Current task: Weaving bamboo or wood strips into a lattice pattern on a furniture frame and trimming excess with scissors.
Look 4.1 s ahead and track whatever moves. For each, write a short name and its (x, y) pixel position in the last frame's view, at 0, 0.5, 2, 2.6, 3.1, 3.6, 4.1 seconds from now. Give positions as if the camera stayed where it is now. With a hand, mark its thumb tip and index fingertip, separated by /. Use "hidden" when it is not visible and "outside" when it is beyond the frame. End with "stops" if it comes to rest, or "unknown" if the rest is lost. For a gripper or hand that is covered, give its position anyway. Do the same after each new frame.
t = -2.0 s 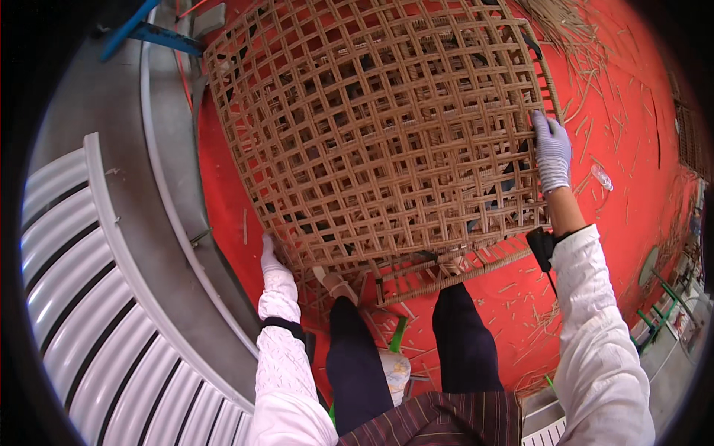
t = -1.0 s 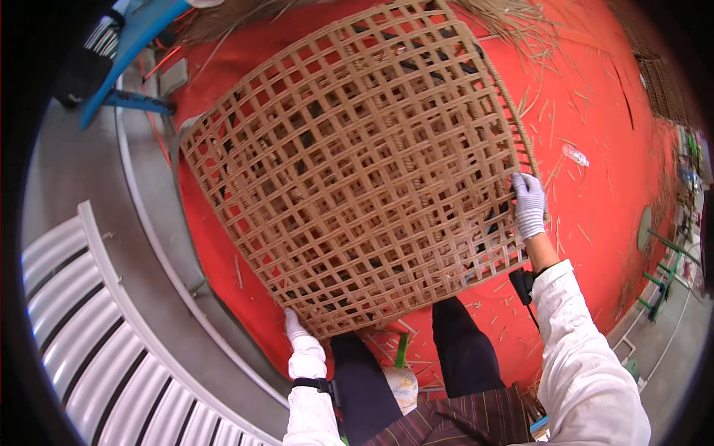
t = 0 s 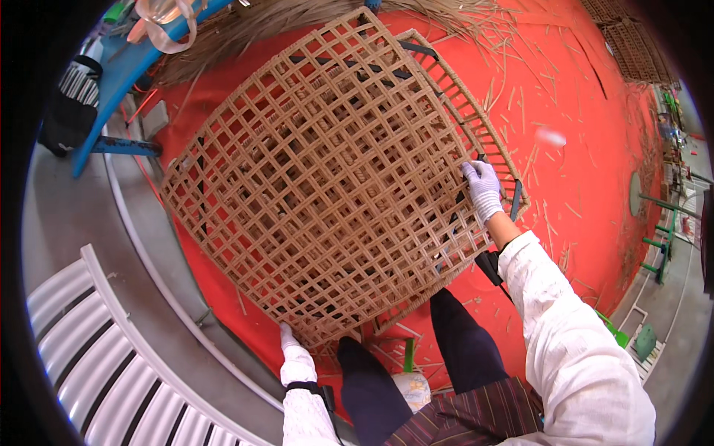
finished woven lattice panel: (326, 184) (321, 197) (260, 231) (273, 200) (255, 242) (259, 283) (263, 237)
left hand: (280, 323)/(289, 320) (281, 322)/(287, 324) (240, 290)/(243, 286) (241, 286)/(249, 281) (241, 300)/(246, 295) (249, 313)/(247, 311) (250, 311)/(245, 311)
right hand: (466, 163)/(471, 165) (461, 167)/(464, 163) (448, 144)/(447, 137) (448, 139)/(447, 136) (442, 162)/(437, 161) (445, 177)/(439, 174) (449, 176)/(445, 172)

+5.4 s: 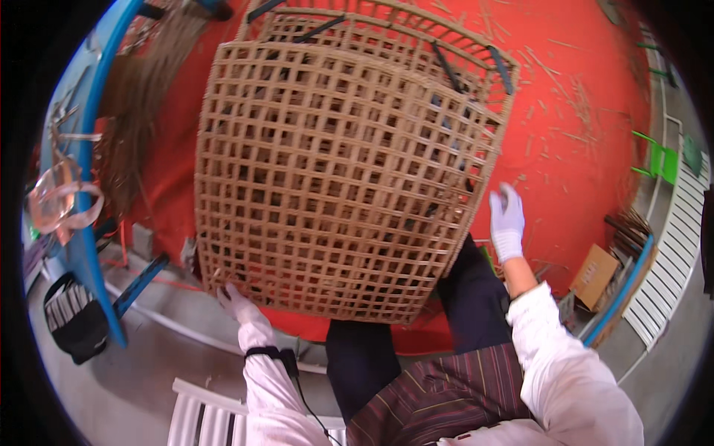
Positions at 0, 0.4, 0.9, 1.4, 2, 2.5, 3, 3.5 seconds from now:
finished woven lattice panel: (340, 184) (355, 179) (367, 190) (343, 211) (297, 235) stops
left hand: (221, 286)/(216, 283) (257, 290)/(268, 285) (270, 295)/(263, 299) (280, 309)/(274, 313) (378, 396)/(372, 384) outside/(473, 439) outside/(497, 438) unknown
right hand: (489, 195)/(499, 188) (499, 129)/(494, 142) (488, 155)/(489, 165) (481, 173)/(481, 178) (551, 272)/(552, 266) (652, 301)/(652, 301) (630, 296)/(627, 291) unknown

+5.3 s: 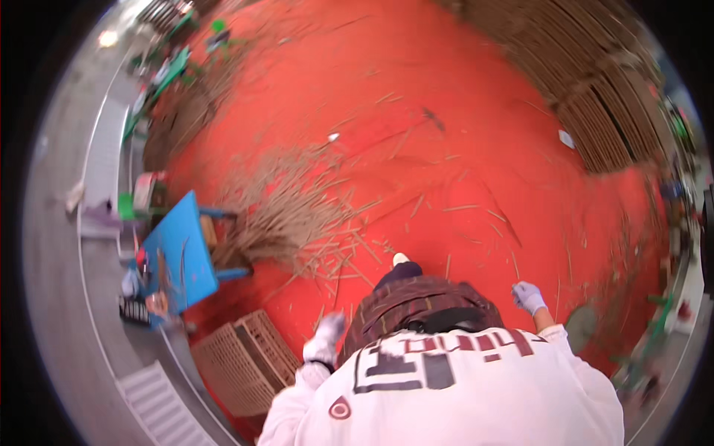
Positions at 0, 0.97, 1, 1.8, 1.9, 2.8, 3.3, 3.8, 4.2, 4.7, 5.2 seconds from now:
long single weaving strip: hidden hidden hidden hidden hidden hidden hidden hidden (187, 180) (154, 180) (169, 175)
left hand: (344, 325)/(342, 326) (281, 247)/(288, 249) (279, 242)/(286, 244) (175, 173)/(177, 173) (175, 167)/(177, 167) (144, 187)/(145, 187) (148, 179)/(149, 180) (168, 184)/(168, 185) (167, 192)/(167, 194) (150, 187)/(151, 188) (172, 180)/(175, 179)
right hand: (519, 282)/(519, 292) (352, 90)/(358, 92) (339, 87)/(345, 89) (256, 94)/(259, 94) (250, 94)/(253, 94) (170, 131)/(174, 130) (166, 149)/(169, 149) (184, 176)/(184, 176) (187, 185)/(187, 184) (155, 172)/(157, 172) (151, 171)/(152, 170)

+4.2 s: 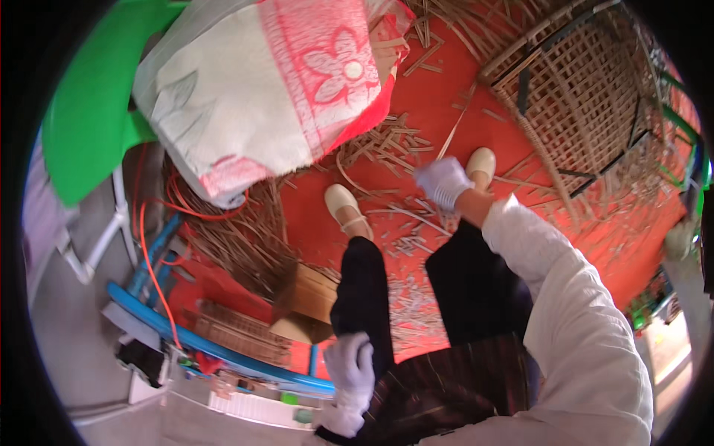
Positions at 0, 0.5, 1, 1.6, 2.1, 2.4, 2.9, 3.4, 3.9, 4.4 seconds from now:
long single weaving strip: (452, 136) outside (439, 428) (362, 408) (368, 403) hidden hidden hidden hidden hidden
left hand: (376, 345)/(367, 335) outside outside (438, 433)/(442, 430) (387, 410)/(379, 407) (392, 400)/(391, 398) (398, 390)/(398, 387) (416, 420)/(415, 416) (427, 392)/(428, 386) (397, 412)/(398, 404)
right hand: (433, 180)/(434, 179) (482, 436)/(483, 426) outside (353, 423)/(358, 420) (361, 407)/(367, 404) (323, 371)/(325, 372) (363, 359)/(364, 357) (343, 375)/(342, 372) (310, 364)/(307, 362) (345, 390)/(340, 384)

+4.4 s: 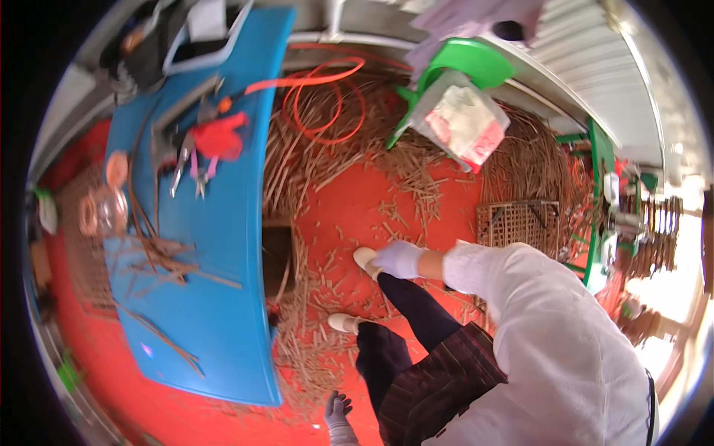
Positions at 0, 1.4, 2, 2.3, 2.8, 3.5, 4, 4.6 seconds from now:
woven frame with loose strip ends: (519, 229) (519, 229) (525, 242) (527, 246) (576, 310) (575, 281) (533, 285) (540, 290)
left hand: (338, 399)/(336, 392) (582, 245)/(577, 235) (563, 193)/(561, 188) (560, 192)/(559, 190) (576, 201)/(576, 199) (600, 217)/(597, 219) (604, 221)/(601, 222) (617, 213)/(616, 214)
right hand: (388, 271)/(380, 265) (589, 280)/(585, 282) (540, 200)/(538, 207) (553, 211)/(546, 213) (626, 320)/(622, 324) (609, 327)/(602, 332) (553, 336)/(544, 341) (543, 362)/(535, 374)

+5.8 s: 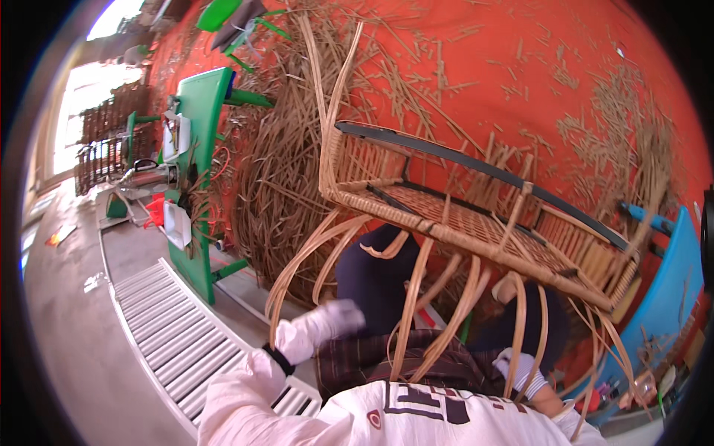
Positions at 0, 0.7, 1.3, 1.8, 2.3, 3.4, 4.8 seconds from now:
woven frame with loose strip ends: (474, 223) (453, 290) (482, 303) (476, 324) (479, 331) (495, 324) (499, 321)
left hand: (363, 318)/(358, 318) (335, 287)/(347, 276) (398, 344)/(375, 329) (389, 356)/(377, 350) (394, 331)/(398, 331) (425, 333)/(427, 328) (425, 333)/(428, 330)
right hand: (501, 367)/(504, 364) (503, 358)/(506, 367) (535, 340)/(541, 339) (525, 356)/(535, 354) (523, 363)/(528, 367) (538, 354)/(543, 361) (550, 344)/(551, 353)

